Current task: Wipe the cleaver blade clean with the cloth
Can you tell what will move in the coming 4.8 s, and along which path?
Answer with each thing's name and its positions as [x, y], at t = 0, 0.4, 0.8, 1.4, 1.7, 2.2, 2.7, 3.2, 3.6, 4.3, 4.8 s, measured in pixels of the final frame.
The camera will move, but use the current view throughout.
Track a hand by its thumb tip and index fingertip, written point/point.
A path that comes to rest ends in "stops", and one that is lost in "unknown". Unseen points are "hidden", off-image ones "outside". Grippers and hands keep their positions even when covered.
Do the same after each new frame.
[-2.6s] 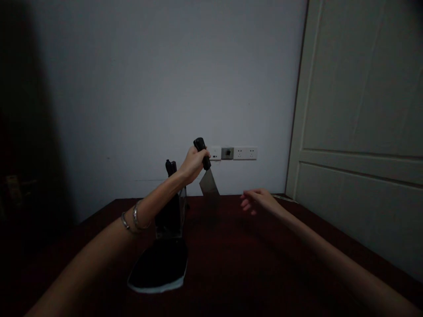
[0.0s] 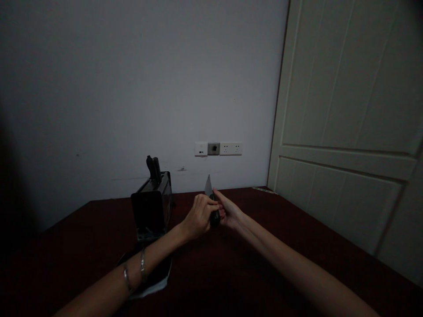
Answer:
steel cleaver with black handle: [211, 195] [211, 198] [207, 200] [207, 198] [209, 199] [213, 196] [216, 200] [216, 199] [218, 204] [216, 221] [224, 228]
black cloth with white edge: [146, 270] [146, 270] [146, 270] [146, 270] [146, 270] [146, 270] [146, 270] [146, 270] [134, 270] [179, 205] [215, 210]
left hand: [216, 214]/[219, 209] [219, 224]/[225, 219] [217, 227]/[223, 228] [215, 226]/[219, 223] [218, 239]/[222, 224] [220, 252]/[219, 228] [177, 265]/[184, 240] [146, 279]/[154, 250] [147, 289]/[156, 253] [184, 195]/[188, 193] [219, 212]/[222, 207]
right hand: [213, 190]/[218, 203] [212, 192]/[215, 206] [210, 194]/[208, 209] [208, 194]/[205, 209] [212, 194]/[208, 211] [214, 196]/[211, 212] [218, 198]/[217, 211] [218, 198]/[215, 211] [220, 201]/[218, 212] [224, 218]/[225, 226] [222, 228]/[227, 230]

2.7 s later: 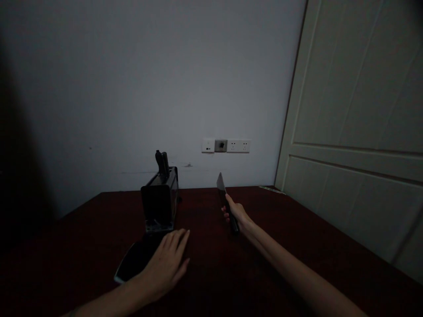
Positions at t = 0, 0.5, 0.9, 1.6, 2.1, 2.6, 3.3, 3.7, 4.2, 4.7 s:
steel cleaver with black handle: [224, 196] [223, 196] [225, 200] [223, 217] [231, 224] [229, 221] stops
black cloth with white edge: [144, 256] [144, 256] [153, 258] [191, 198] [226, 206] [223, 191] [218, 191] [214, 189] [215, 192] [219, 199]
left hand: [185, 257]/[191, 234] [155, 268]/[162, 241] [156, 277]/[165, 244] [192, 190]/[196, 188] [228, 209]/[230, 204] [223, 209]/[231, 192] [229, 213]/[230, 192] [229, 206]/[219, 186] [231, 212]/[222, 190] [233, 216]/[226, 192]
right hand: [226, 194]/[224, 207] [225, 195]/[223, 207] [228, 198]/[225, 208] [231, 215]/[233, 223] [230, 224]/[235, 227] [231, 213]/[235, 230] [231, 215]/[232, 232] [231, 213]/[233, 229] [231, 216]/[234, 230] [232, 217]/[235, 230]

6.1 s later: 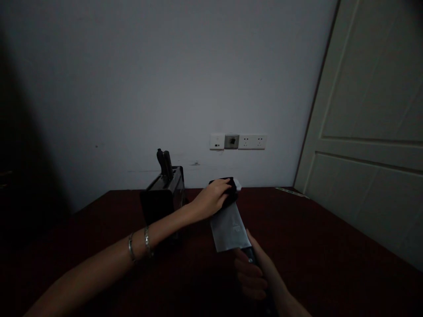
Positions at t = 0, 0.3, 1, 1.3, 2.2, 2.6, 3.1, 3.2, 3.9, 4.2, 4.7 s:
black cloth with white edge: [225, 191] [216, 166] [226, 205] [221, 197] [225, 203] [222, 200] [217, 198] [216, 198] [220, 199] [231, 219] [224, 209]
left hand: [228, 192]/[235, 186] [218, 176]/[225, 171] [234, 227]/[240, 208] [237, 236]/[235, 200] [241, 235]/[236, 203] [241, 233]/[235, 202] [233, 220]/[229, 194] [232, 220]/[227, 194] [237, 226]/[231, 195] [252, 261]/[248, 218] [243, 245]/[238, 205]
right hand: [244, 233]/[248, 260] [244, 235]/[245, 263] [249, 233]/[250, 259] [247, 237]/[247, 266] [243, 239]/[244, 269] [241, 240]/[242, 274] [242, 237]/[242, 268] [242, 237]/[243, 267] [244, 237]/[244, 267] [238, 241]/[239, 269] [249, 233]/[249, 263]

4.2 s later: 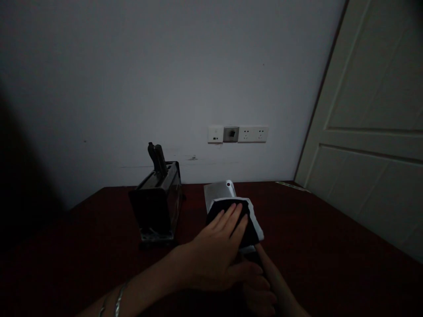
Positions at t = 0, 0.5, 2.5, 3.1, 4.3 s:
black cloth with white edge: [234, 223] [226, 211] [235, 224] [238, 240] [233, 215]
left hand: [260, 275]/[253, 221] [249, 254]/[241, 205] [263, 274]/[250, 217] [255, 279]/[259, 236] [247, 248]/[249, 211]
right hand: [240, 244]/[242, 276] [254, 236]/[255, 272] [253, 243]/[254, 269] [256, 240]/[268, 283] [250, 242]/[256, 278]

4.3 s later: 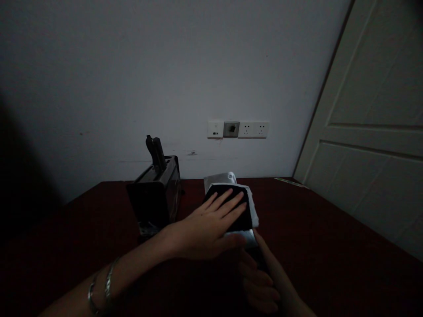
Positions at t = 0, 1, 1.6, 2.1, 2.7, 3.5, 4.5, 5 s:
steel cleaver with black handle: [237, 234] [236, 239] [236, 235] [233, 237] [231, 238] [242, 225] [241, 213] [240, 207]
black cloth with white edge: [231, 208] [227, 206] [229, 221] [216, 191] [207, 190] [202, 215] [217, 270] [216, 275]
left hand: [244, 239]/[247, 204] [242, 236]/[243, 204] [245, 268]/[250, 220] [227, 203]/[227, 188] [212, 180]/[217, 177] [198, 215]/[206, 211] [220, 253]/[223, 263] [199, 224]/[217, 240]
right hand: [247, 235]/[253, 269] [246, 235]/[247, 271] [242, 232]/[249, 267] [243, 231]/[251, 266] [244, 231]/[249, 264] [250, 214]/[250, 244] [247, 205]/[241, 228] [244, 201]/[234, 219]

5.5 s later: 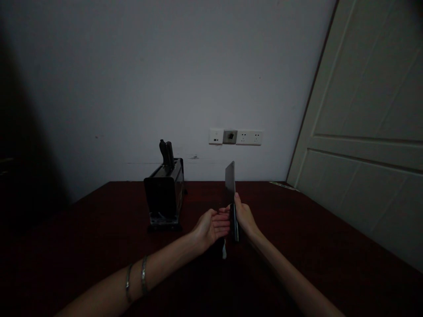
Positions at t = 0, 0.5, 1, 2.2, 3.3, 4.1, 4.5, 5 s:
steel cleaver with black handle: [233, 195] [227, 194] [228, 197] [216, 195] [213, 203] [214, 207] [211, 203] [216, 209]
black cloth with white edge: [216, 250] [216, 250] [216, 250] [217, 247] [242, 215] [218, 172] [213, 191] [219, 173]
left hand: [217, 212]/[227, 218] [221, 205]/[228, 211] [225, 197]/[237, 209] [207, 194]/[214, 212] [204, 204]/[208, 219] [203, 207]/[208, 224] [201, 205]/[206, 220] [205, 209]/[209, 228]
right hand: [235, 192]/[226, 210] [230, 193]/[221, 209] [231, 195]/[225, 213] [220, 254]/[210, 237] [243, 207]/[242, 211] [225, 172]/[216, 164] [222, 199]/[205, 193] [228, 182]/[212, 174]

